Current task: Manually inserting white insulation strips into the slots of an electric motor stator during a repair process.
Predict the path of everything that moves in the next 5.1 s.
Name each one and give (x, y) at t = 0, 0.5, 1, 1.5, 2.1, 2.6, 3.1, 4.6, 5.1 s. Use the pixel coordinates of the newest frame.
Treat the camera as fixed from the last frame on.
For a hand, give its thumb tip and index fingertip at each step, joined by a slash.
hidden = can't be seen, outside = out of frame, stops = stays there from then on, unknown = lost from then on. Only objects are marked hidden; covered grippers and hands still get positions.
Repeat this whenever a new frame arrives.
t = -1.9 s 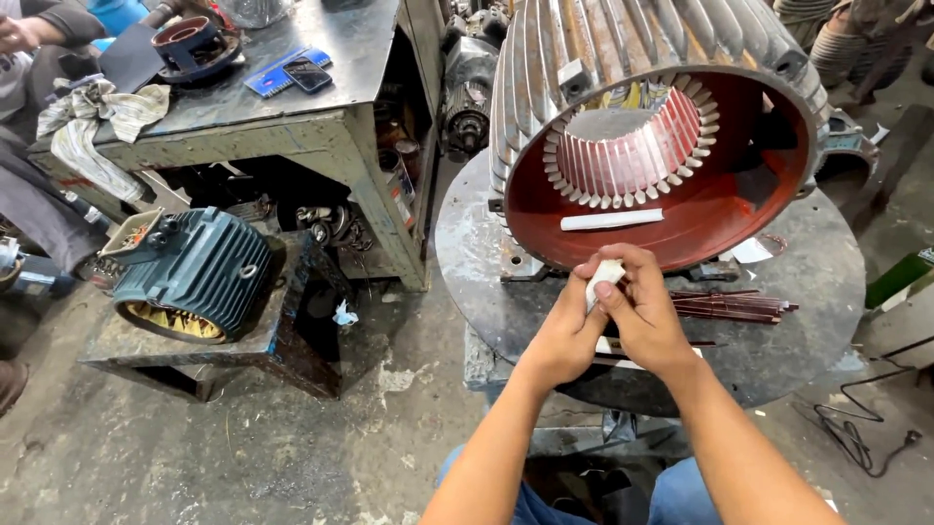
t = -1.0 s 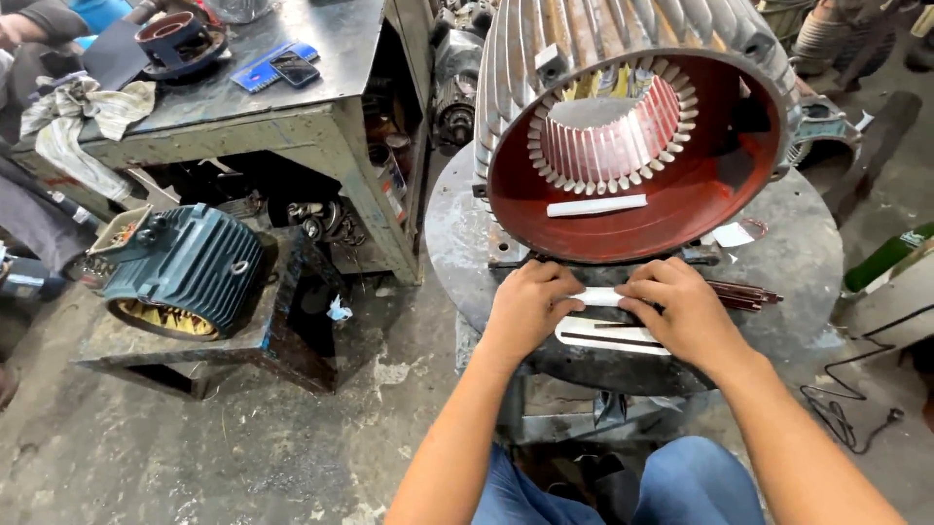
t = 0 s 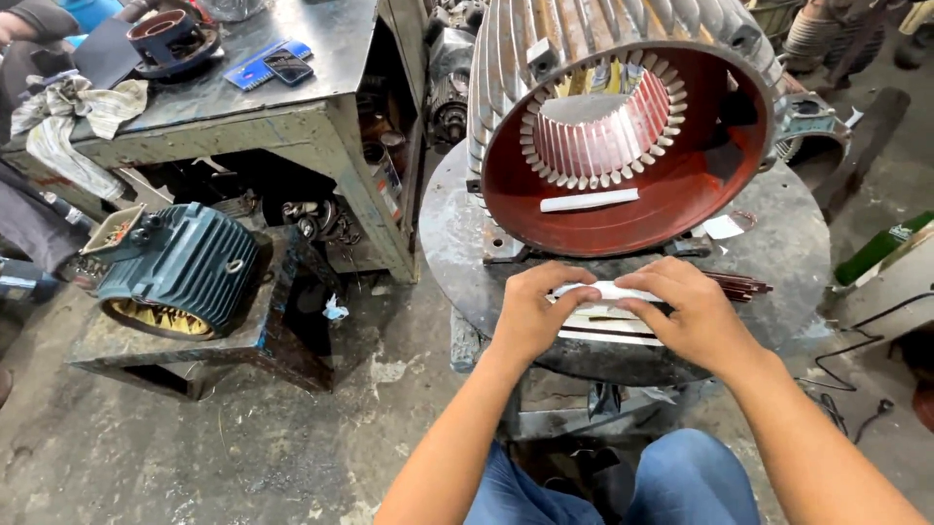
white insulation strip: (607, 292) (612, 293) (615, 300) (614, 293) (613, 293) (615, 292) (590, 200) stops
left hand: (598, 288)/(596, 277) (604, 296)/(599, 296) (591, 303)/(588, 297) (586, 293)/(579, 293) (596, 298)/(594, 299) (590, 293)/(589, 287) (570, 295)/(564, 280) (575, 303)/(575, 285) (569, 298)/(568, 294)
right hand: (620, 300)/(617, 288) (612, 302)/(612, 294) (617, 310)/(615, 291) (630, 297)/(625, 285) (631, 303)/(630, 300) (622, 302)/(616, 280) (639, 188)/(634, 187) (616, 296)/(614, 288) (600, 303)/(597, 290)

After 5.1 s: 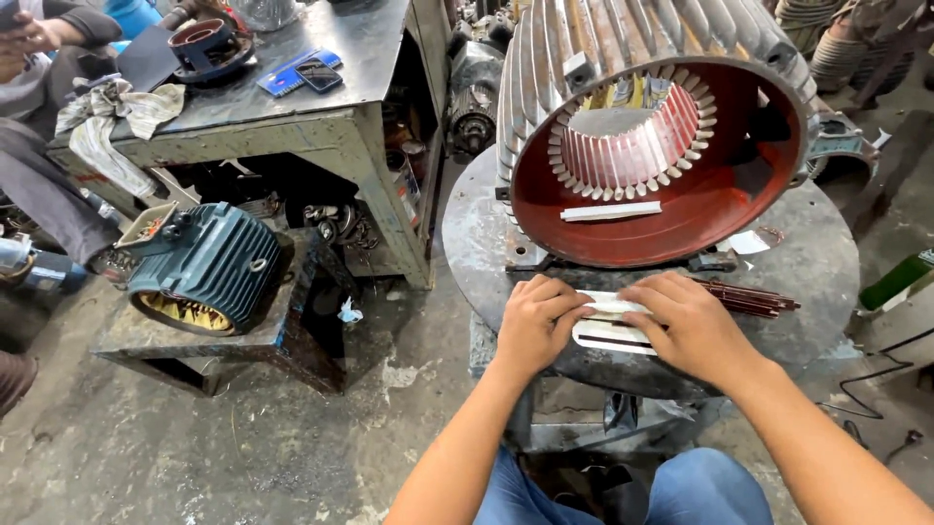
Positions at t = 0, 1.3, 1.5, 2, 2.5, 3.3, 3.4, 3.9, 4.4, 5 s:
white insulation strip: (609, 302) (624, 295) (622, 295) (624, 201) (607, 211) (605, 215) (603, 218) (601, 214) (607, 210) (614, 206)
left hand: (591, 306)/(589, 303) (579, 299)/(584, 290) (580, 296)/(582, 289) (594, 303)/(580, 280) (590, 303)/(580, 283) (591, 304)/(581, 285) (591, 303)/(582, 284) (592, 304)/(582, 285) (593, 305)/(583, 286) (598, 312)/(592, 295)
right hand: (622, 312)/(619, 300) (652, 301)/(651, 286) (650, 299)/(648, 280) (664, 193)/(658, 191) (647, 201)/(647, 201) (625, 222)/(626, 214) (624, 225)/(622, 213) (618, 223)/(621, 216) (635, 216)/(632, 217) (623, 289)/(615, 287)

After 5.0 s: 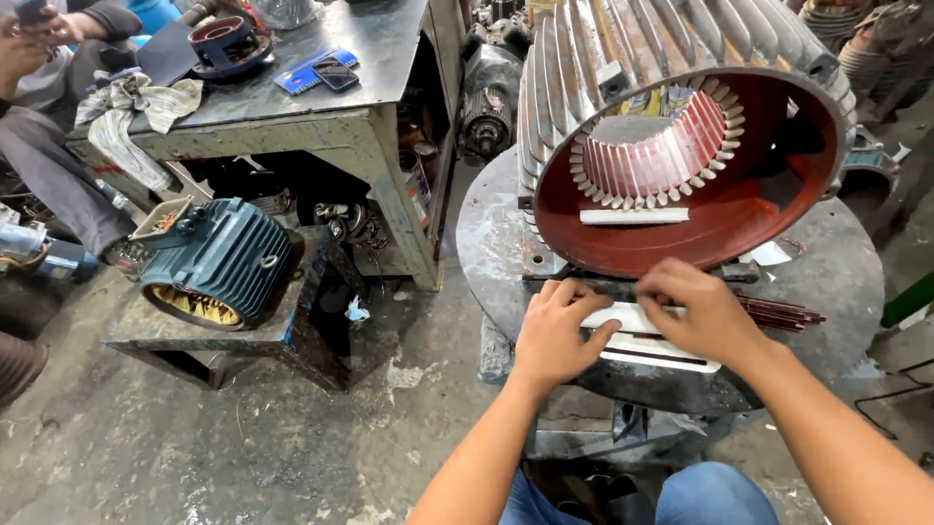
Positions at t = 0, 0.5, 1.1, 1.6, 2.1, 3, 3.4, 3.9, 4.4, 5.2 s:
white insulation strip: hidden (630, 311) (629, 314) (632, 315) (637, 307) (642, 301) (643, 299) (643, 296) (640, 299) (653, 289)
left hand: (615, 323)/(609, 306) (622, 327)/(611, 312) (614, 323)/(610, 304) (628, 333)/(627, 308) (629, 301)/(631, 296) (617, 298)/(618, 289) (619, 298)/(621, 286) (618, 298)/(619, 289) (629, 298)/(629, 303) (615, 288)/(622, 282)
right hand: (640, 301)/(632, 299) (649, 329)/(647, 320) (647, 320)/(646, 314) (661, 315)/(651, 318) (647, 305)/(643, 301) (668, 300)/(664, 300) (677, 300)/(674, 295) (665, 301)/(664, 293) (648, 303)/(646, 298) (661, 296)/(664, 274)

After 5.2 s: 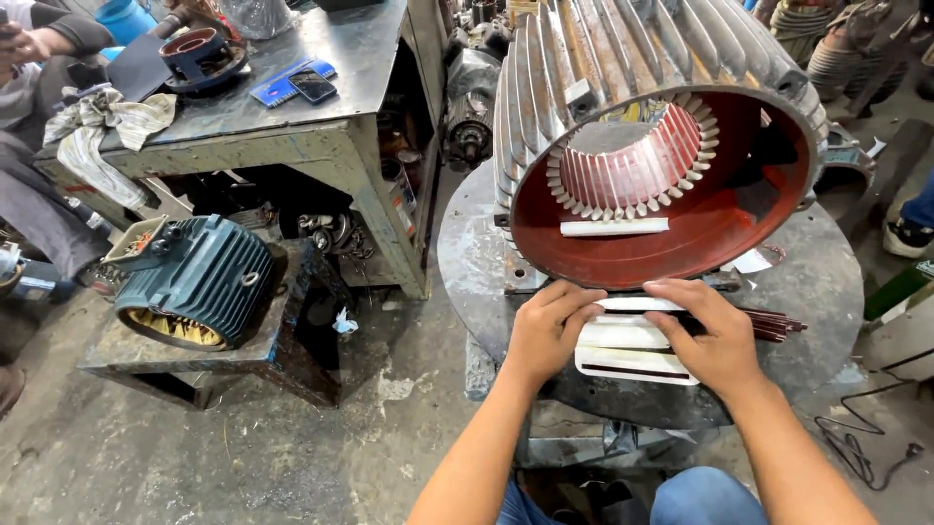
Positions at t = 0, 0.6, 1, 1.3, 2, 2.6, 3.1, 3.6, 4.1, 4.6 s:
white insulation strip: (636, 303) (616, 222) (609, 226) (606, 228) (615, 228) stops
left hand: (598, 302)/(605, 296) (577, 287)/(565, 262) (578, 289)/(569, 265) (581, 291)/(571, 266) (589, 295)/(586, 280) (615, 328)/(612, 317) (616, 329)/(614, 323) (620, 334)/(616, 322) (624, 337)/(616, 322) (624, 324)/(620, 321)
right hand: (645, 309)/(647, 287) (666, 213)/(656, 207) (648, 221)/(673, 207) (639, 238)/(638, 226) (637, 280)/(637, 274) (635, 349)/(638, 337) (634, 326)/(634, 323) (633, 335)/(633, 326) (631, 339)/(631, 327) (641, 323)/(638, 321)

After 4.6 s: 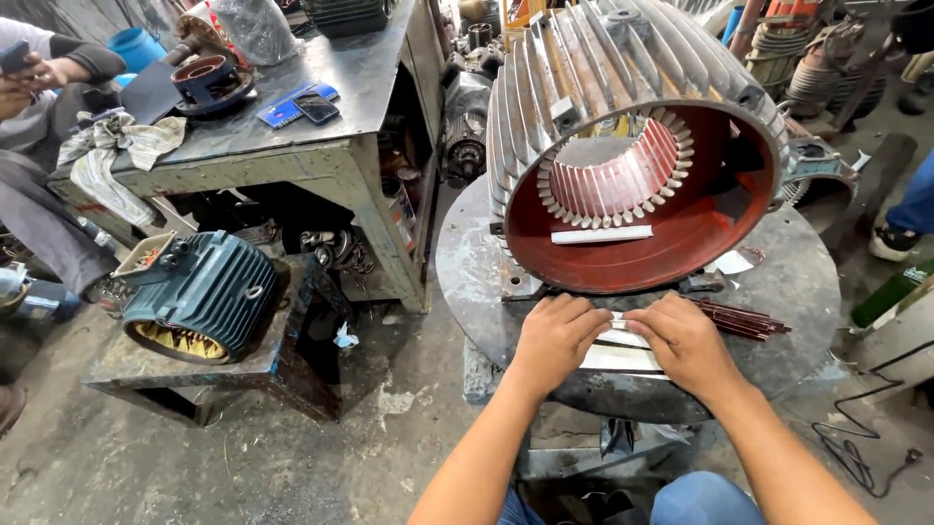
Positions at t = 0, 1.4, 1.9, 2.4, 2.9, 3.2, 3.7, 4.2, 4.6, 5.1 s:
white insulation strip: (619, 319) (620, 314) (629, 260) (623, 227) (627, 228) (622, 230) (616, 234) (624, 235) (624, 245) (624, 249)
left hand: (611, 322)/(608, 321) (605, 314)/(608, 312) (612, 262)/(617, 247) (603, 233)/(609, 224) (617, 232)/(611, 216) (596, 229)/(593, 206) (582, 228)/(582, 220) (615, 242)/(609, 229) (612, 250)/(611, 243) (601, 241)/(601, 246)
right hand: (628, 323)/(626, 321) (631, 314)/(631, 314) (629, 263)/(622, 249) (622, 235)/(626, 224) (632, 234)/(631, 224) (622, 241)/(633, 227) (627, 240)/(633, 231) (634, 241)/(636, 237) (632, 246)/(634, 247) (647, 252)/(650, 252)

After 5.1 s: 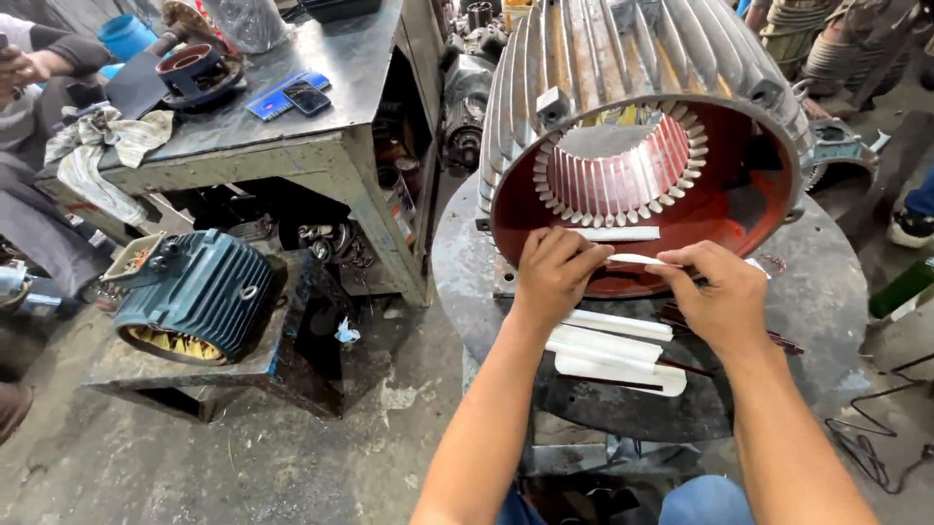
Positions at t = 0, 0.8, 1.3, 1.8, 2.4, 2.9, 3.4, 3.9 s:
white insulation strip: (630, 260) (611, 234) (608, 235) (617, 236) (605, 238) stops
white insulation strip: (619, 325) (619, 325) (619, 325) (619, 325) (612, 320) (612, 323) (611, 318) (611, 305)
left hand: (605, 250)/(605, 255) (578, 245)/(581, 246) (580, 243)/(580, 248) (577, 245)/(586, 240) (593, 299)/(608, 291) (601, 324)/(603, 320) (605, 324)/(596, 314) (606, 311)/(602, 300)
right hand: (655, 261)/(659, 260) (638, 232)/(646, 234) (637, 246)/(640, 248) (638, 260)/(635, 252) (629, 321)/(622, 316) (628, 320)/(625, 322) (621, 326)/(624, 323) (622, 304)/(613, 299)

